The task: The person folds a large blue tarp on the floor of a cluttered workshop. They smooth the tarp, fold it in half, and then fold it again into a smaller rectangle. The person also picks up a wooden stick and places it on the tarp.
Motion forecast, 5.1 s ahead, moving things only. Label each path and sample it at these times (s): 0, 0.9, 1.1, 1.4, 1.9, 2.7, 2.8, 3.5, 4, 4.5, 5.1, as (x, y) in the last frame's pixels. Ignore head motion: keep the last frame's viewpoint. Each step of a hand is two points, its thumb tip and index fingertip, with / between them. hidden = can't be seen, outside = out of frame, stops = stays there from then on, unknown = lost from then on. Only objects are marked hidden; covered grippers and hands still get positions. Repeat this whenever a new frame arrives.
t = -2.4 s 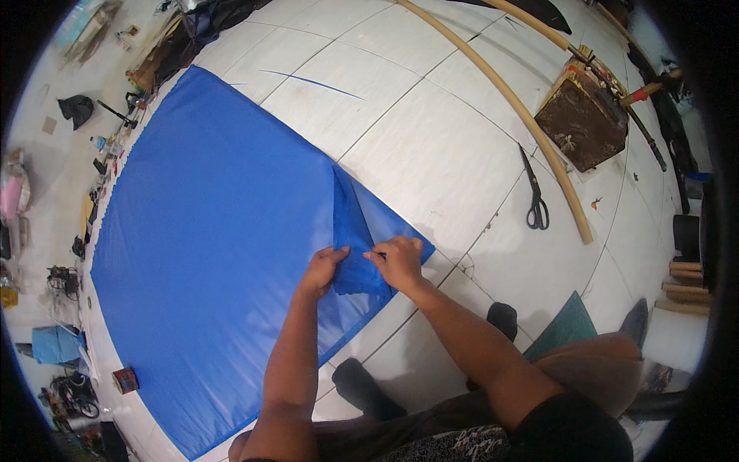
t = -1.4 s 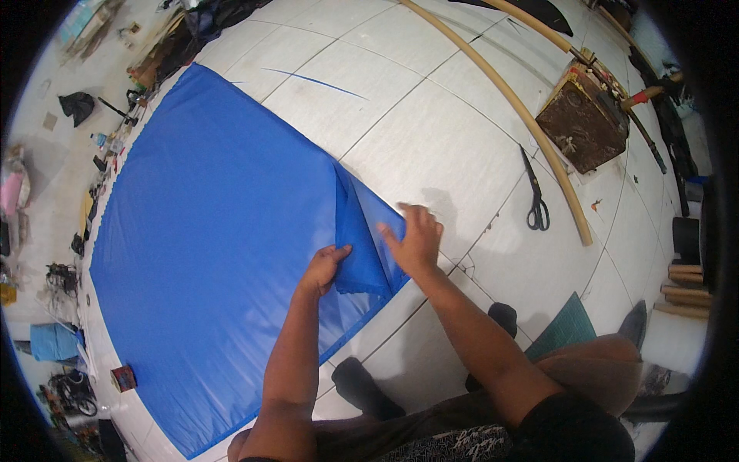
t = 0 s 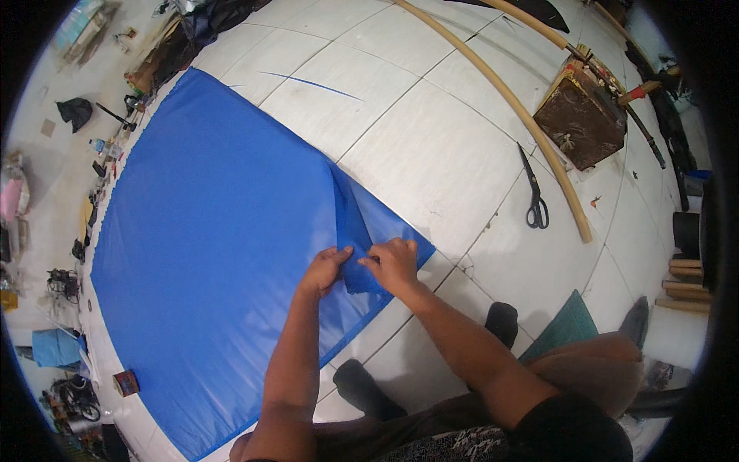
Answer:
large blue tarp (layered stack): (225, 249) (222, 250) (224, 250) (223, 249) (226, 248) (214, 250) (223, 240) (211, 260) stops
left hand: (350, 248)/(355, 256) (348, 247)/(353, 253) (348, 248)/(354, 253) (350, 249)/(354, 256) (348, 247)/(354, 254) (377, 262)/(373, 243) (388, 265)/(377, 242) (297, 431)/(295, 414) outside unknown
right hand: (361, 263)/(374, 257) (376, 240)/(382, 241) (364, 250)/(378, 232) (362, 264)/(370, 261) (397, 223)/(407, 222) (407, 218)/(417, 214) (406, 221)/(418, 213) (523, 388)/(529, 363) (557, 340)/(540, 301) (179, 411)/(194, 380) (103, 385)/(108, 371)

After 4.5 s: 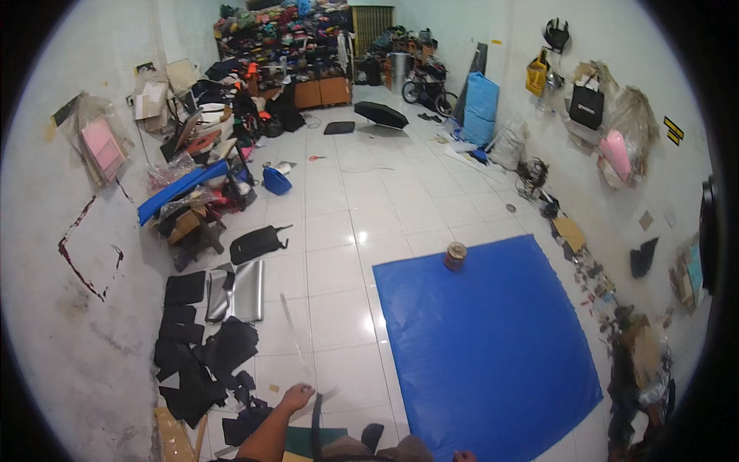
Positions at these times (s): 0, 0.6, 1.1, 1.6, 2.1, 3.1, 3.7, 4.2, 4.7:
bright blue tarp sheet: (182, 191) (182, 191) (182, 191) (182, 191) (182, 191) (192, 184) (204, 184) (228, 149) (258, 109)
left hand: (312, 393)/(308, 391) (300, 393)/(302, 394) (275, 302)/(274, 306) (266, 257)/(266, 262) (225, 196)/(227, 199) (182, 190)/(179, 194) (172, 189)/(170, 194) unknown
right hand: (454, 455)/(457, 455) (480, 350)/(483, 356) (413, 273)/(419, 276) (385, 221)/(390, 224) (348, 151)/(351, 153) (344, 150)/(350, 154) (341, 159)/(348, 164) (333, 165)/(339, 171) (311, 135)/(318, 138)

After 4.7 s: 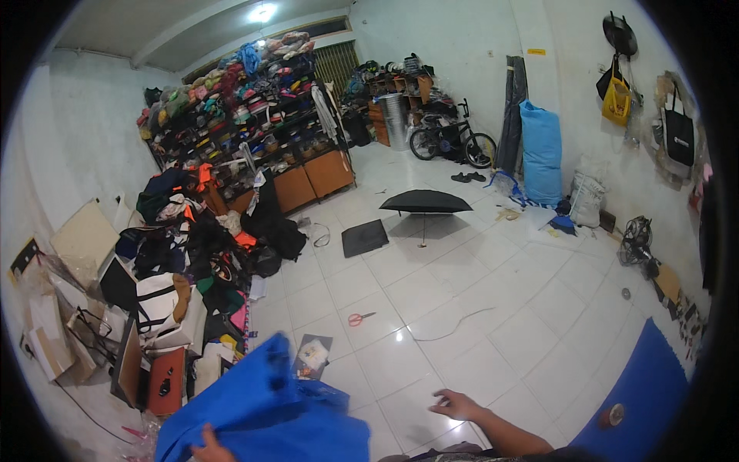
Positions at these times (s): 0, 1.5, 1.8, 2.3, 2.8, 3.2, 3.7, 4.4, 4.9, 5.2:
bright blue tarp sheet: (266, 416) (668, 240) (682, 315) (659, 371) hidden hidden hidden hidden hidden hidden
left hand: (200, 429)/(195, 429) (570, 301)/(569, 299) (558, 292)/(560, 285) (581, 287)/(592, 285) (652, 253)/(663, 262) unknown

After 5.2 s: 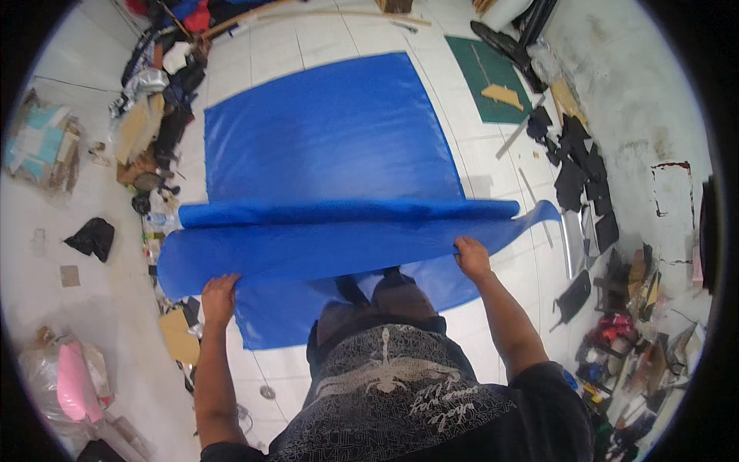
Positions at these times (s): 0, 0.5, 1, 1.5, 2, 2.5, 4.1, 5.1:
bright blue tarp sheet: (346, 237) (359, 253) (362, 264) (370, 267) (377, 261) (386, 261) (326, 126) hidden
left hand: (231, 288)/(235, 275) (259, 336)/(260, 325) (264, 350)/(266, 340) (266, 362)/(270, 353) (260, 359)/(257, 353) (249, 350)/(249, 347) (120, 150)/(125, 149) unknown
right hand: (458, 255)/(459, 246) (455, 302)/(453, 294) (478, 306)/(479, 303) (484, 327)/(497, 312) (495, 323)/(493, 324) (517, 311)/(515, 314) (527, 31)/(516, 34) unknown

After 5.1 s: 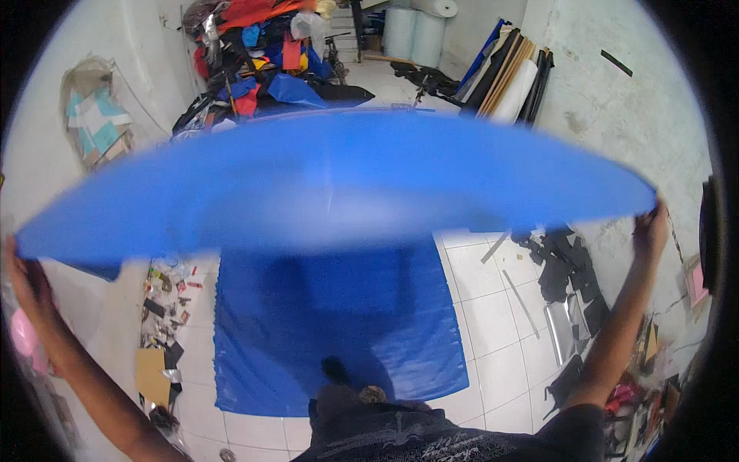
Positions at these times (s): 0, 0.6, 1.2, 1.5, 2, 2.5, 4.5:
bright blue tarp sheet: (341, 173) (357, 295) (353, 320) (355, 319) (331, 312) (350, 318) (375, 331)
red concrete-filled can: (372, 396) (372, 396) (372, 396) (372, 396) (372, 396) (373, 394) (373, 427)
right hand: (659, 194)/(650, 190) (485, 341)/(480, 343) (445, 360)/(444, 362) (437, 367)/(437, 370) (426, 376)/(436, 376) (376, 402)/(377, 394) (422, 392)/(432, 383)

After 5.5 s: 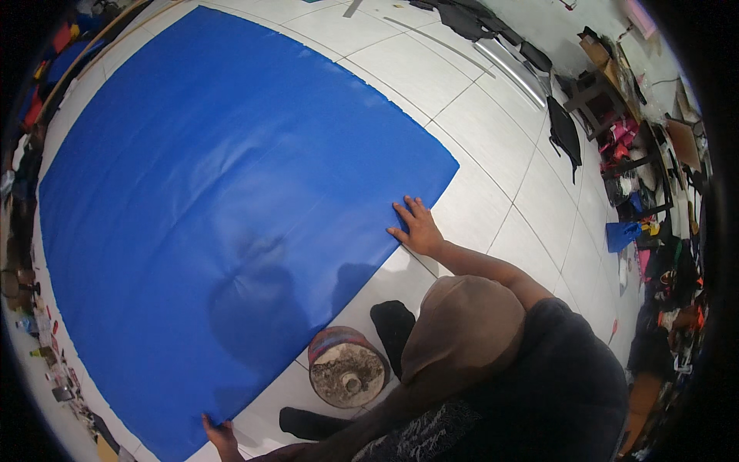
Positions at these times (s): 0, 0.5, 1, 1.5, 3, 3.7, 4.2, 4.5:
bright blue tarp sheet: (219, 191) (182, 281) (194, 235) (181, 204) (153, 201) (158, 195) (153, 203) (148, 210)
left hand: (202, 415)/(209, 410) (202, 431)/(209, 431) (208, 428)/(211, 428) (198, 433)/(206, 436) (203, 412)/(200, 413) stops
right hand: (393, 231)/(398, 204) (400, 220)/(401, 195) (403, 223)/(406, 196) (396, 226)/(404, 194) (405, 211)/(420, 186) (400, 213)/(417, 189) (403, 194)/(409, 188) (405, 175)/(410, 177)

